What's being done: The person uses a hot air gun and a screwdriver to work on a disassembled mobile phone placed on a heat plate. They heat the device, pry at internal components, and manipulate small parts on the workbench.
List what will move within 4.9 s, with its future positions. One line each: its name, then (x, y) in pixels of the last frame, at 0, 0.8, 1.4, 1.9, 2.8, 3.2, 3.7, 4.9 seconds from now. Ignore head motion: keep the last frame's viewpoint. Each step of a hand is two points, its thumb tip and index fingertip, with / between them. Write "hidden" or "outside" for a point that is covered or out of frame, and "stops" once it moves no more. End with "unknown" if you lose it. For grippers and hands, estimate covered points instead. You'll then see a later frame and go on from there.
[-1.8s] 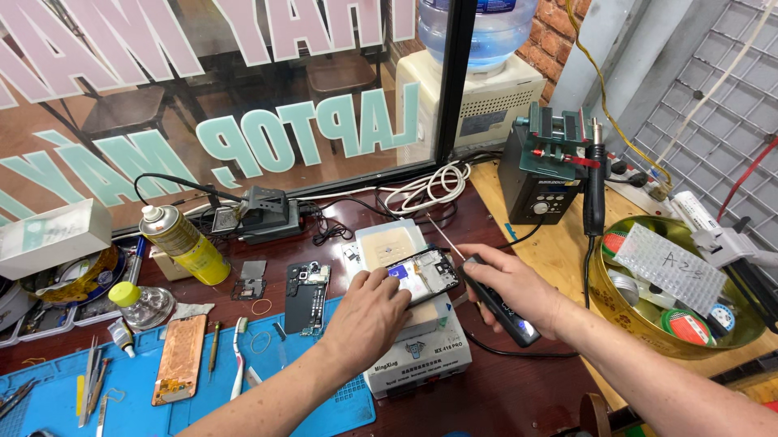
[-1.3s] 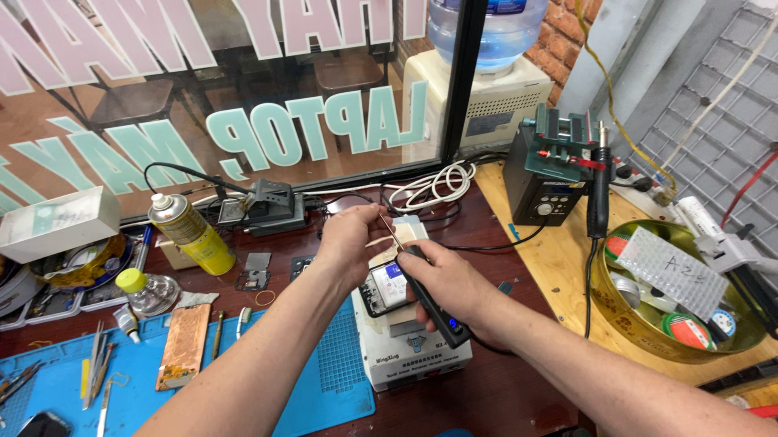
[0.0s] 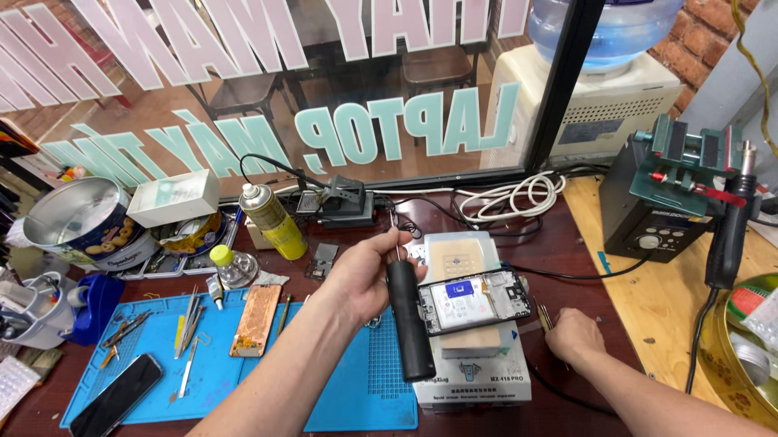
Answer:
black electric screwdriver tool: (410, 318) (410, 322) (406, 334) (409, 328) (414, 336) (413, 339) (457, 335) (490, 323)
thin metal scalpel: hidden hidden (474, 245) (475, 225) (479, 230) (480, 235) (535, 234) (560, 252)
left hand: (392, 230)/(409, 238) (446, 228)/(449, 232) (471, 251)/(469, 256) (472, 236)/(470, 241) (469, 243)/(477, 252) (479, 249)/(474, 255) (531, 249)/(527, 263) (531, 234)/(530, 224)
right hand: (557, 335)/(554, 325) (533, 225)/(518, 230) (474, 247)/(471, 268) (480, 218)/(476, 237) (486, 226)/(477, 239) (489, 232)/(485, 246) (544, 239)/(537, 254) (566, 263)/(568, 252)

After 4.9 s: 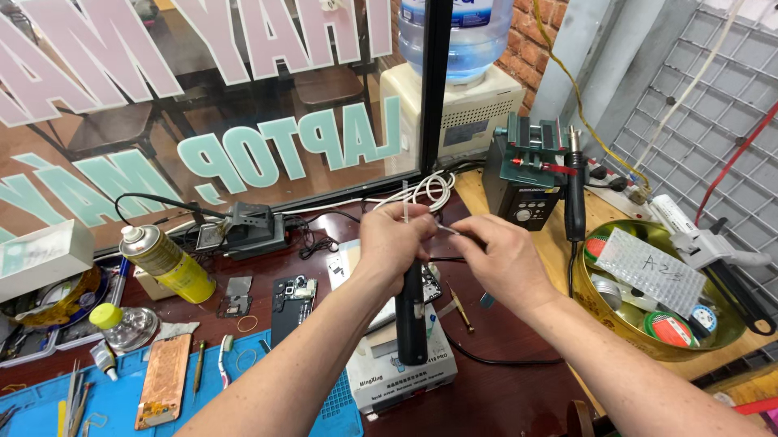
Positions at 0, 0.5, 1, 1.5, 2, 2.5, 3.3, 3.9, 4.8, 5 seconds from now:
disassembled phone frame: (391, 301) (391, 301) (391, 301) (391, 301) (391, 301) (391, 301) (366, 295) (372, 250) (343, 237) (339, 237)
black electric screwdriver tool: (411, 310) (376, 306) (426, 279) (400, 272) (409, 284) (407, 286) (462, 291) (481, 302) (435, 299) (420, 289)
thin metal scalpel: (457, 233) (519, 328) (515, 345) stops
left hand: (430, 221)/(428, 213) (353, 224)/(352, 219) (273, 175)/(267, 164) (278, 339)/(275, 324) (315, 320)/(317, 323) (339, 264)/(343, 257) (381, 323)/(375, 290) (358, 251)/(361, 245) (356, 243)/(369, 231) (349, 231)/(372, 228)
right hand: (461, 240)/(461, 231) (502, 287)/(516, 277) (401, 280)/(396, 261) (370, 257)/(377, 264) (384, 258)/(390, 274) (382, 262)/(387, 273) (436, 269)/(440, 282) (451, 267)/(452, 277) (397, 269)/(400, 246) (385, 262)/(391, 237)

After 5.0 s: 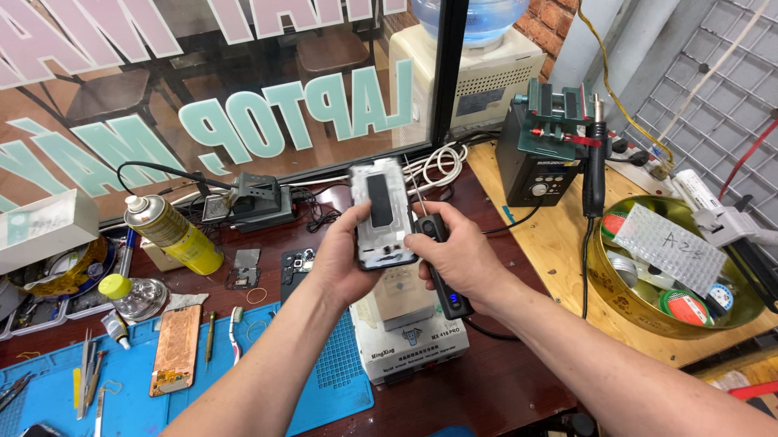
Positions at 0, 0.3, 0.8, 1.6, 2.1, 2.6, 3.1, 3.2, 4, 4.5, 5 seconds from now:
disassembled phone frame: (382, 214) (377, 220) (387, 236) (390, 230) (387, 230) (389, 231) (386, 231) (386, 231) (388, 232) (388, 232) (382, 234)
black electric screwdriver tool: (442, 268) (465, 266) (497, 297) (502, 300) (499, 300) (490, 308) (486, 315) (486, 315) (477, 326) (487, 313) (500, 299)
left hand: (367, 205)/(391, 203) (383, 222)/(393, 218) (384, 248)/(379, 227) (376, 240)/(377, 208) stops
right hand: (407, 240)/(411, 213) (425, 233)/(421, 216) (456, 278)/(441, 247) (459, 277)/(445, 244) (455, 279)/(441, 246) (447, 290)/(432, 257) (441, 293)/(425, 262) (441, 295)/(425, 262) (435, 308)/(412, 276) (445, 296)/(424, 264) (460, 275)/(446, 240)

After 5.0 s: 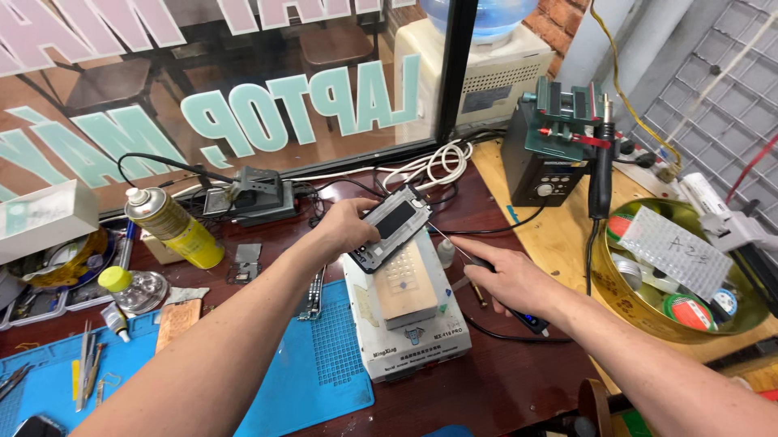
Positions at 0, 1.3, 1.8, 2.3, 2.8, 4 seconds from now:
black electric screwdriver tool: (507, 296) (502, 297) (498, 302) (496, 302) (493, 304) (488, 309)
right hand: (467, 271)/(454, 236) (462, 275)/(446, 241) (456, 282)/(439, 246) (456, 282)/(438, 246) (456, 286)/(437, 251) (449, 291)/(430, 259)

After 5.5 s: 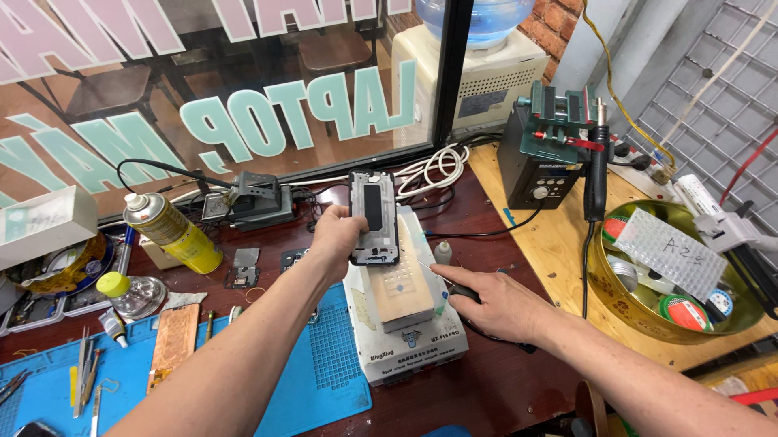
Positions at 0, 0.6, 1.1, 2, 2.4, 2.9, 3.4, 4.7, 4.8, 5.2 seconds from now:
disassembled phone frame: (373, 217) (370, 220) (365, 215) (362, 222) (362, 224) (362, 221) (363, 222) (355, 213) (355, 215) (357, 223)
left hand: (366, 226)/(360, 215) (364, 229)/(356, 217) (368, 229)/(360, 208) (357, 223)/(356, 223) (357, 224)/(355, 224) (357, 223)/(356, 223) (357, 223)/(357, 222) (340, 213)/(350, 215) (341, 216)/(349, 217) (317, 211)/(336, 224)
right hand: (453, 301)/(433, 263) (447, 310)/(426, 276) (454, 289)/(439, 254) (449, 301)/(436, 267) (446, 303)/(429, 269) (447, 301)/(429, 267) (448, 298)/(432, 265) (446, 286)/(439, 253) (444, 288)/(437, 255) (447, 292)/(435, 258)

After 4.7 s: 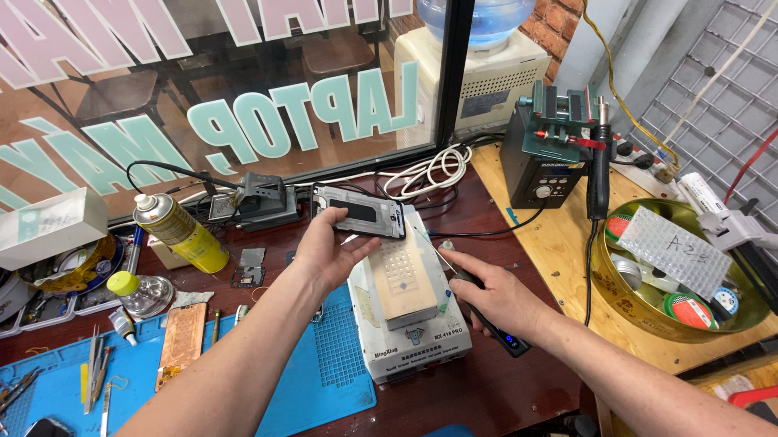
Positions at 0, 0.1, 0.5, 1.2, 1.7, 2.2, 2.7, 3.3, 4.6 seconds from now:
disassembled phone frame: (359, 212) (359, 215) (361, 222) (366, 233) (369, 241) (374, 247) (375, 252) (376, 245) (379, 247)
black electric screwdriver tool: (491, 313) (488, 314) (490, 317) (487, 311) (489, 310) (491, 310) (498, 310) (495, 293) (487, 309)
left hand: (344, 213)/(354, 214) (345, 216)/(353, 216) (322, 210)/(340, 224) (315, 222)/(324, 232) (331, 235)/(339, 240) (355, 233)/(350, 237) (363, 238)/(363, 237) (365, 236)/(362, 225) (366, 238)/(362, 234)

